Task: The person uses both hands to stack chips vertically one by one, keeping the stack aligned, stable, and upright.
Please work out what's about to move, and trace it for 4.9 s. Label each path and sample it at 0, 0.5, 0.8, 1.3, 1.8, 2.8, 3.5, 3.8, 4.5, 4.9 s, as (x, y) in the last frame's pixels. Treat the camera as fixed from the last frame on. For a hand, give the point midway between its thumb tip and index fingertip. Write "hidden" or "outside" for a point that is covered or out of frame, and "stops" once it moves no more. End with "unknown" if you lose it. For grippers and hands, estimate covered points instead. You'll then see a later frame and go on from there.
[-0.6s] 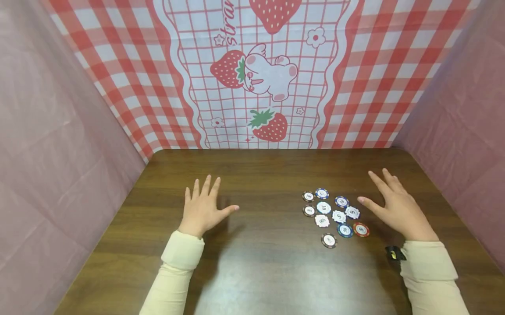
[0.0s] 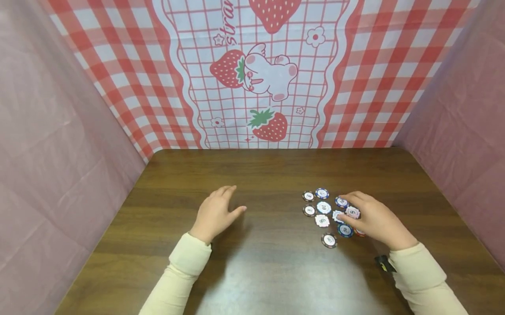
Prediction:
black and white poker chip: (329, 240) (329, 240) (329, 240) (327, 239) (328, 239) (317, 238) (292, 239) (286, 239) (279, 241) (277, 240)
left hand: (246, 196) (260, 213) (265, 221) (268, 229) (270, 234) (272, 235) (276, 238) stops
right hand: (342, 207) (330, 228) (329, 233) (328, 236) (330, 240) (322, 238) (300, 240) (293, 240) (286, 242) (285, 242)

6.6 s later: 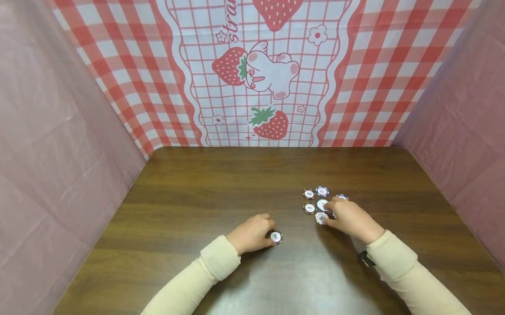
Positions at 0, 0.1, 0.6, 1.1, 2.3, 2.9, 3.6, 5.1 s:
pink and white poker chip: (321, 218) (321, 218) (322, 218) (321, 219) (292, 227) (279, 236) (277, 235) (275, 236)
right hand: (328, 217) (329, 220) (326, 221) (326, 221) (298, 227) (287, 237) (284, 237) (294, 219)

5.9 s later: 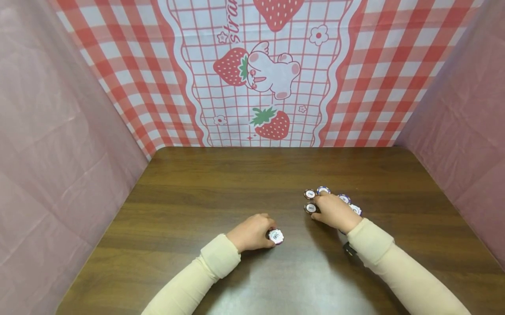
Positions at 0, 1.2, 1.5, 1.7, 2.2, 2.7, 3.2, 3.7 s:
black and white poker chip: (311, 208) (311, 208) (308, 208) (304, 210) (291, 217) (282, 230) (278, 234) (276, 235)
right hand: (318, 211) (316, 210) (315, 209) (311, 211) (297, 218) (289, 232) (284, 236) (283, 237)

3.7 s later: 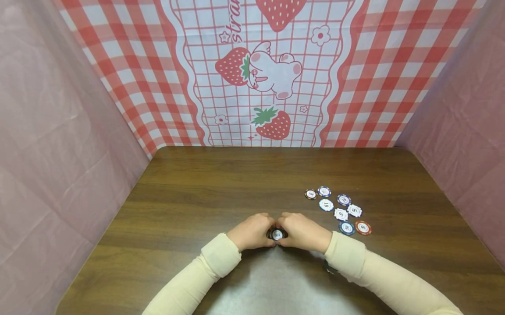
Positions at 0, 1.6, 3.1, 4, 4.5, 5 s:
brown and white poker chip: (311, 194) (311, 194) (311, 195) (294, 211) (282, 227) (278, 232)
right hand: (284, 237) (313, 194) (318, 197) (299, 212) (289, 227) (285, 234)

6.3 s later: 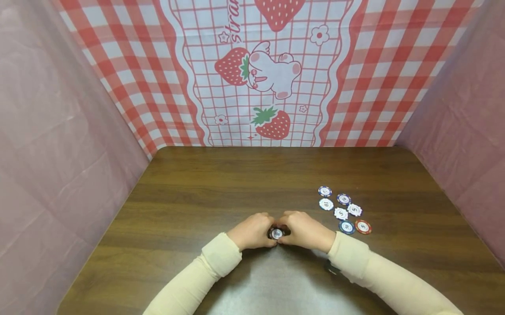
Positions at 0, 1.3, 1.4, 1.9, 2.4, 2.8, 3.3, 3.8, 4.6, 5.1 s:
blue poker chip: (346, 227) (346, 227) (346, 227) (345, 227) (345, 227) (345, 226) (340, 224) (323, 218) (287, 222) (280, 228)
right hand: (283, 234) (350, 222) (352, 223) (352, 227) (351, 231) (349, 229) (345, 226) (328, 219) (293, 222) (286, 229)

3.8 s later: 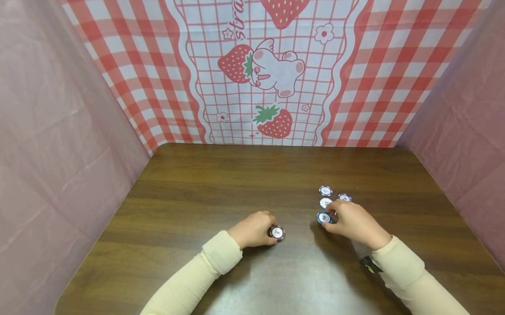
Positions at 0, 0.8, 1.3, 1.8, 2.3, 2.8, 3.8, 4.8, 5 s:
blue poker chip: (324, 218) (288, 221) (281, 227) (279, 230) stops
right hand: (329, 218) (294, 221) (287, 228) (286, 232) (285, 234) (284, 235) (304, 220) (361, 221) (362, 223)

